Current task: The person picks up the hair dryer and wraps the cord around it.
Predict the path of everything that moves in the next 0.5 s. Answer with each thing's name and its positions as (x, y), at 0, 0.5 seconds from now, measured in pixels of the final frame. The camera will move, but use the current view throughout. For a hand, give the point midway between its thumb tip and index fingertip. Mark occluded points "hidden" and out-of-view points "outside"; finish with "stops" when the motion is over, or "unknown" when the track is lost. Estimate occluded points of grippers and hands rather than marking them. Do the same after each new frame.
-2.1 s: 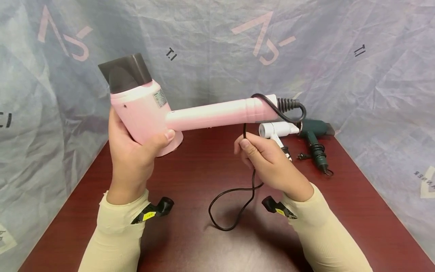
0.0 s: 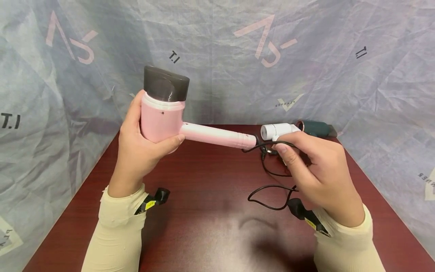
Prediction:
pink hair dryer with black cord: (181, 130) (189, 138)
left hand: (170, 113) (179, 119)
right hand: (277, 146) (282, 138)

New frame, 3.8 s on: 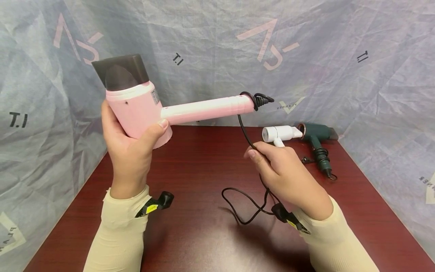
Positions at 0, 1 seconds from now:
right hand: (249, 157) (263, 158)

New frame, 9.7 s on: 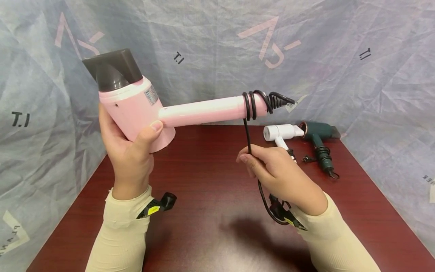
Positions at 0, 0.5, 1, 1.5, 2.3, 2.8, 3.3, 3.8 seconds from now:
pink hair dryer with black cord: (159, 117) (158, 114) (163, 113) (163, 114) (179, 122) (169, 115) (163, 113) (174, 119)
left hand: (142, 104) (139, 99) (143, 100) (143, 100) (157, 104) (147, 101) (140, 99) (154, 103)
right hand: (241, 161) (239, 166) (241, 170) (237, 163) (243, 145) (238, 163) (251, 168) (260, 160)

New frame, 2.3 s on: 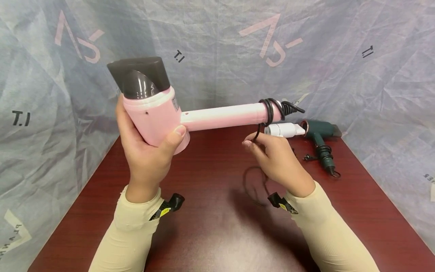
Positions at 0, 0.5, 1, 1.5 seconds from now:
pink hair dryer with black cord: (180, 121) (170, 114) (164, 113) (175, 118)
left hand: (158, 104) (147, 100) (141, 98) (155, 102)
right hand: (244, 144) (239, 163) (252, 167) (261, 159)

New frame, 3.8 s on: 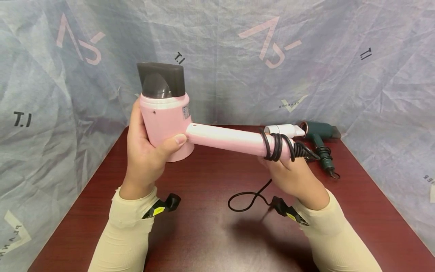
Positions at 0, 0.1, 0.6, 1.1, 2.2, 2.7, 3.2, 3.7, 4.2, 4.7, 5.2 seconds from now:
pink hair dryer with black cord: (188, 132) (186, 131) (183, 129) (179, 129) (176, 122) (171, 120) (170, 117) (175, 117) (190, 127) (201, 139) (199, 151)
left hand: (172, 113) (171, 113) (165, 111) (162, 112) (154, 103) (147, 103) (145, 102) (155, 102) (176, 111) (186, 118) (185, 125)
right hand: (258, 152) (256, 153) (258, 148) (254, 150) (237, 171) (241, 176) (244, 168) (249, 166) (267, 155) (279, 145) (282, 150)

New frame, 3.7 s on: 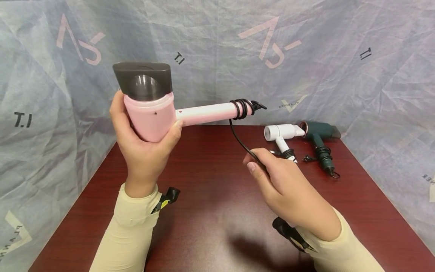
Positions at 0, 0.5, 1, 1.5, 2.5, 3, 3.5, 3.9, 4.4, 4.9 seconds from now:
pink hair dryer with black cord: (175, 117) (190, 127) (201, 139) (199, 150) (183, 144) (179, 138) (174, 132) (172, 128) (175, 124) (162, 115)
left hand: (155, 103) (176, 111) (186, 118) (185, 126) (163, 120) (156, 116) (151, 109) (147, 107) (151, 106) (136, 100)
right hand: (248, 166) (266, 155) (278, 144) (281, 150) (250, 159) (257, 170) (243, 165) (240, 164) (235, 165) (228, 184)

